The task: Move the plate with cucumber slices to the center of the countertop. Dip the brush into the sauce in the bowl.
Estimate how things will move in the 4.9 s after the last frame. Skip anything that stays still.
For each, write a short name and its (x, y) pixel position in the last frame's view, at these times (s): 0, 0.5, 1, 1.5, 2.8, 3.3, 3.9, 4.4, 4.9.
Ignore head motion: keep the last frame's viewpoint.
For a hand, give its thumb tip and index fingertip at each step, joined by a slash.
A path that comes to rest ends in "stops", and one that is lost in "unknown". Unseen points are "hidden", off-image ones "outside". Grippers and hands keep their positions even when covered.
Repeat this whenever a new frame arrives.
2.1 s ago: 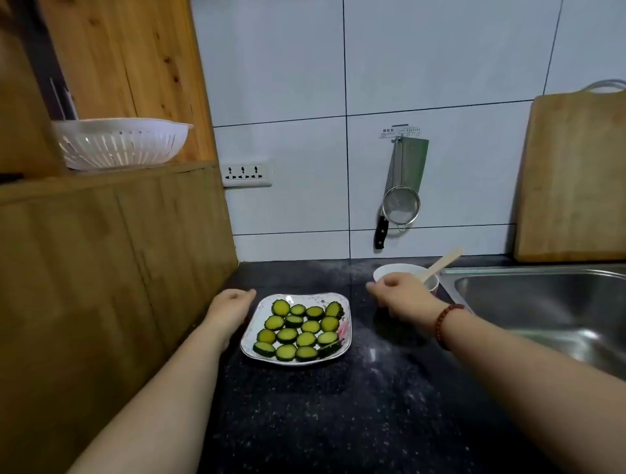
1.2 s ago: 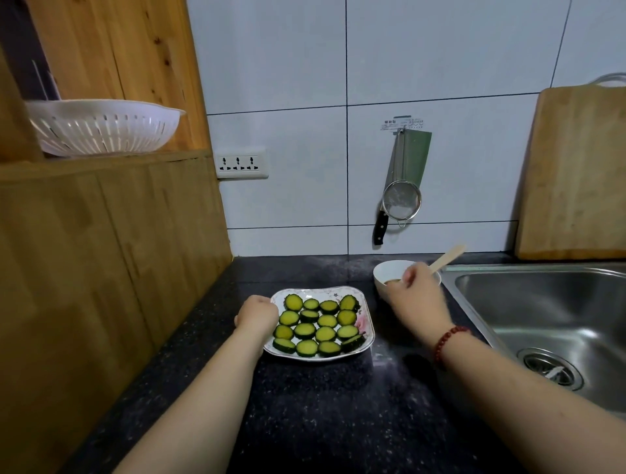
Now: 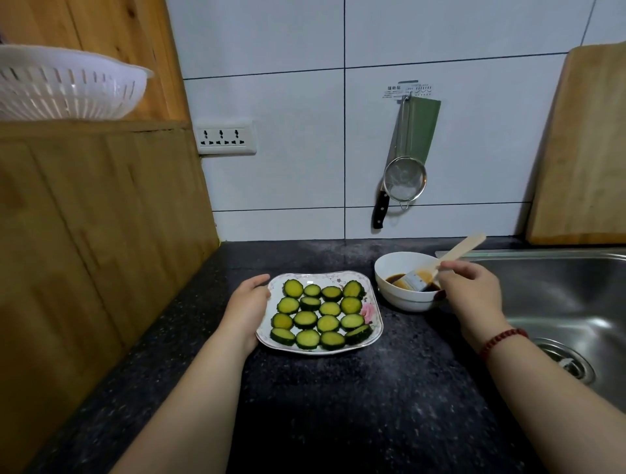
wooden-handled basting brush: (439, 264) (439, 264) (431, 270) (406, 248) (409, 248) (397, 245) (426, 249) (406, 245) (414, 248)
left hand: (265, 295)/(269, 275) (268, 298)/(271, 281) (267, 298)/(277, 283) (273, 284)/(283, 287) (278, 278)/(279, 277) stops
right hand: (442, 277)/(438, 263) (440, 278)/(436, 273) (448, 251)/(439, 261) (411, 194)/(411, 218) (390, 215)/(401, 242) (393, 204)/(393, 237) (419, 208)/(424, 237) (404, 207)/(400, 242) (397, 216)/(405, 239)

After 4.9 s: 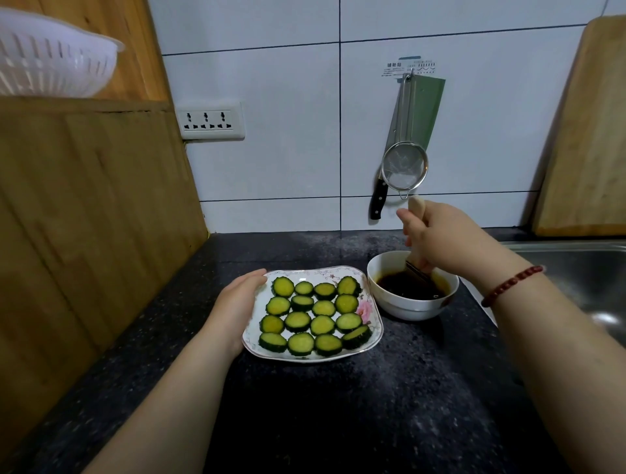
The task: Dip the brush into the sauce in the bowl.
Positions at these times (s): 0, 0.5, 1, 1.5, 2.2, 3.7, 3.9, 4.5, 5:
wooden-handled basting brush: (418, 246) (421, 249) (402, 243) (428, 246) (412, 234) (402, 238) (416, 239) (404, 233) (403, 207)
right hand: (397, 207)/(405, 233) (406, 198)/(411, 238) (396, 198)/(395, 233) (411, 200)/(423, 230) (405, 193)/(408, 219) (401, 197)/(406, 217) (410, 196)/(419, 217) (410, 179)/(413, 201) (433, 155)/(426, 170)

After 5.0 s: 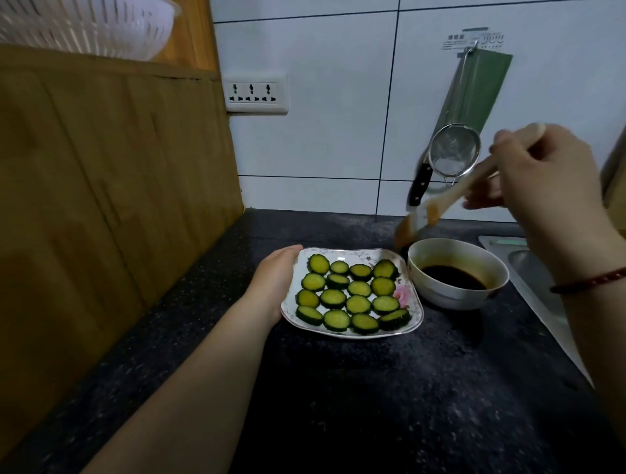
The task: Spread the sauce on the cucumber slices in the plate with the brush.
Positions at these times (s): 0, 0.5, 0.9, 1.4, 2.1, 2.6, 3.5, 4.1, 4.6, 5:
wooden-handled basting brush: (460, 190) (363, 241) (358, 242) (394, 224) (368, 243) (378, 239) (458, 189) (465, 225) (463, 221) (449, 192)
left hand: (305, 255)/(310, 255) (282, 247)/(296, 249) (284, 247)/(299, 249) (285, 247)/(299, 250) (287, 248)/(302, 251) stops
right hand: (503, 132)/(491, 150) (394, 215)/(382, 224) (385, 216)/(374, 223) (430, 197)/(416, 204) (401, 214)/(388, 224) (410, 209)/(398, 223) (510, 132)/(492, 159) (472, 167)/(476, 195) (475, 157)/(478, 187) (486, 129)/(478, 156)

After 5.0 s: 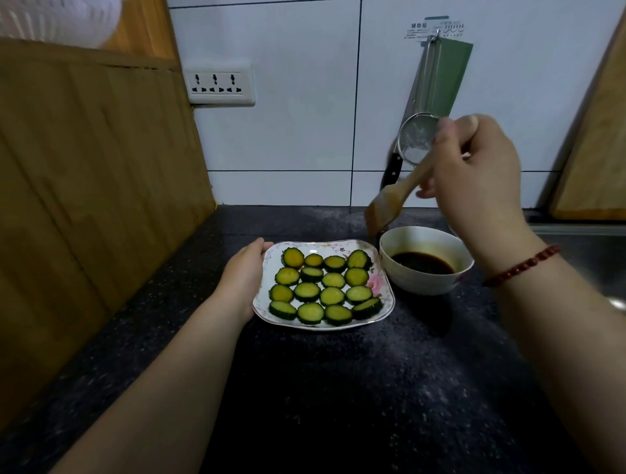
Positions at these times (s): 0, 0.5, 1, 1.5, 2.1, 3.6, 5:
wooden-handled basting brush: (413, 180) (384, 212) (385, 213) (380, 214) (373, 210) (424, 217) (331, 245)
right hand: (444, 116)/(438, 143) (399, 160)/(396, 181) (395, 159)/(392, 177) (376, 161)/(383, 179) (379, 158)/(382, 176) (422, 161)/(430, 189) (362, 205)/(353, 224)

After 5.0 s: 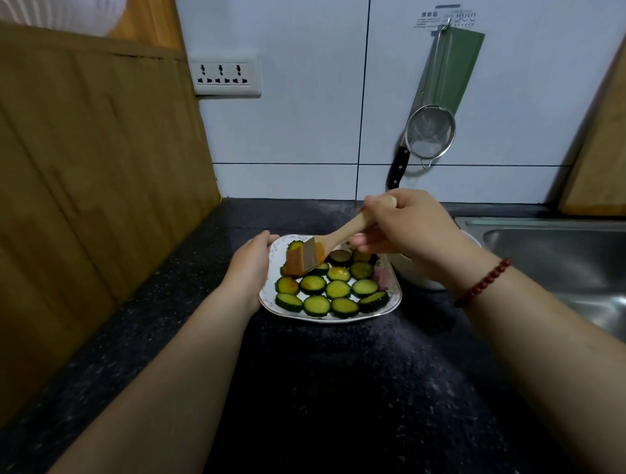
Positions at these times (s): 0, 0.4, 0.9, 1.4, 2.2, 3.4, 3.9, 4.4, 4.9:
wooden-handled basting brush: (337, 237) (355, 233) (363, 232) (372, 224) (377, 218) (434, 204) (353, 218) (390, 218) (397, 217)
left hand: (266, 237)/(284, 238) (270, 238)/(286, 239) (271, 240)/(285, 239) (272, 241)/(285, 241) (275, 240)/(287, 239) (279, 244)/(290, 247) stops
right hand: (370, 198)/(360, 217) (391, 189)/(383, 211) (402, 187)/(392, 209) (405, 177)/(398, 202) (408, 164)/(400, 190) (438, 147)/(447, 176) (366, 180)/(362, 198) (401, 168)/(402, 191) (405, 169)/(413, 195)

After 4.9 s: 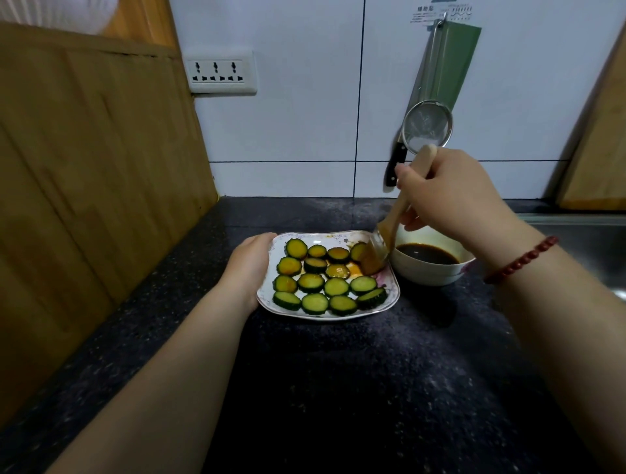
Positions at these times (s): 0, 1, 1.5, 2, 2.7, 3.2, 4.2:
wooden-handled basting brush: (394, 213) (380, 215) (425, 166) (439, 203) (424, 184) (327, 229) (364, 229)
left hand: (278, 239)/(286, 239) (276, 241)/(287, 243) (278, 242)/(290, 243) (280, 244)/(293, 245) (278, 244)/(289, 247) (252, 229)/(282, 240) (259, 231)/(284, 239)
right hand: (402, 165)/(410, 191) (374, 170)/(385, 190) (442, 117)/(440, 142) (442, 154)/(449, 176) (428, 127)/(432, 153) (340, 186)/(342, 204) (382, 183)/(378, 204)

